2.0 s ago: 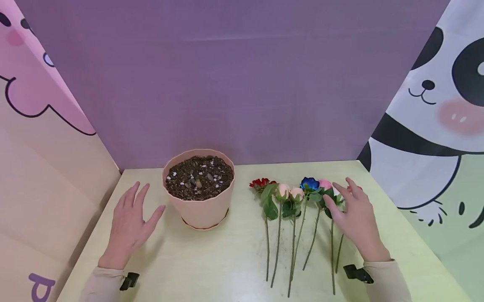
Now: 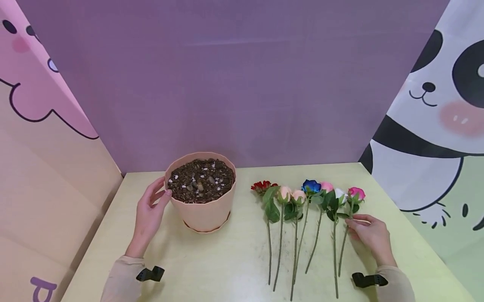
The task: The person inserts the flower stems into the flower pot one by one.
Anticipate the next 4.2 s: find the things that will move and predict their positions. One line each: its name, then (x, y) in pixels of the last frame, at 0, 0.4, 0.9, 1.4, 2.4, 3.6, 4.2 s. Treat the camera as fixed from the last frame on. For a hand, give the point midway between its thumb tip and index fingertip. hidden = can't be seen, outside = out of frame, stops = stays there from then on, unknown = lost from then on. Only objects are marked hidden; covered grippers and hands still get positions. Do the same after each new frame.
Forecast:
hot pink rose: (349, 221) (350, 222) (355, 214) (355, 198) (342, 180) (321, 160) (310, 151)
right hand: (354, 216) (355, 216) (357, 210) (357, 197) (347, 180) (324, 163) (313, 152)

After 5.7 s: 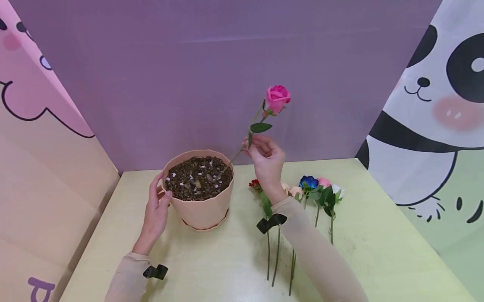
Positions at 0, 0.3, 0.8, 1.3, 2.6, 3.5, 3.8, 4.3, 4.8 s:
hot pink rose: (254, 134) (244, 133) (221, 134) (209, 137) (198, 138) stops
right hand: (258, 141) (249, 141) (227, 147) (217, 153) (215, 157) (229, 153) (234, 157) (247, 162) (259, 169)

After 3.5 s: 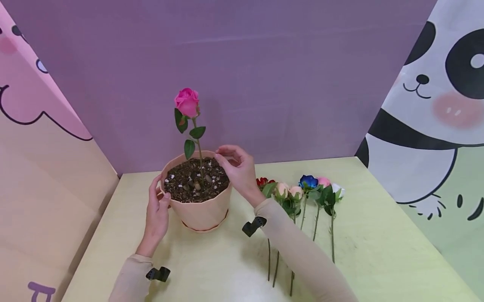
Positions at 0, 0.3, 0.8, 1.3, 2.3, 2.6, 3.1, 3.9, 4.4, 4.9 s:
right hand: (228, 154) (233, 158) (246, 162) (259, 169) (308, 184) (325, 191) (333, 204) (335, 209) (336, 212) (337, 214)

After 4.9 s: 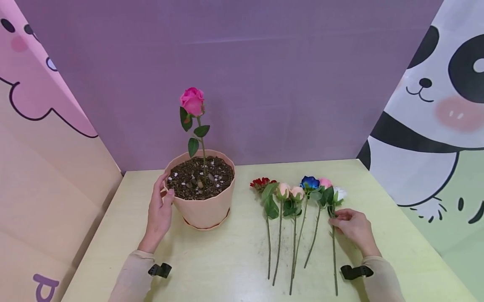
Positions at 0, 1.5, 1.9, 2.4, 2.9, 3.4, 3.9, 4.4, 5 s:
white rose: (334, 226) (335, 224) (328, 215) (307, 198) (293, 188) (284, 171) (283, 148) (286, 134) (256, 130)
right hand: (338, 215) (337, 207) (333, 193) (317, 188) (301, 182) (296, 164) (294, 143) (296, 132) (269, 128)

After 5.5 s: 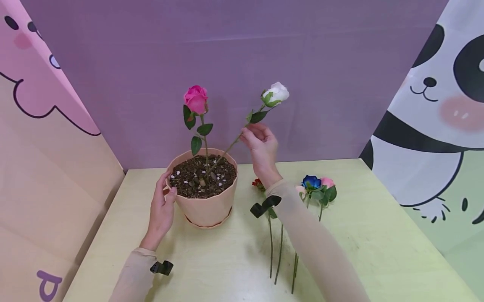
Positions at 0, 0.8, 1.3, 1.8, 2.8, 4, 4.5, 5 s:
white rose: (247, 127) (239, 132) (239, 136) (240, 129) (206, 123) (209, 126) (217, 127) (207, 126)
right hand: (255, 129) (233, 131) (232, 139) (235, 138) (216, 140) (217, 145) (223, 140) (216, 144)

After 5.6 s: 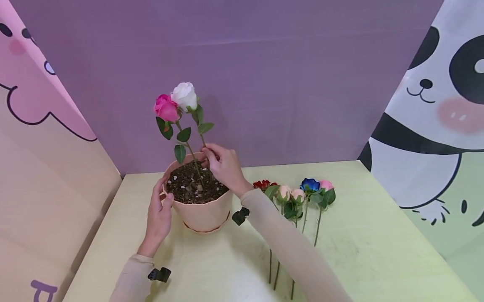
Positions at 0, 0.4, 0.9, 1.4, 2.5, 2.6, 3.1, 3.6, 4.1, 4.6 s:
right hand: (213, 151) (215, 147) (224, 146) (234, 155) (269, 184) (273, 186) (304, 194) (325, 209) (322, 216) (322, 215)

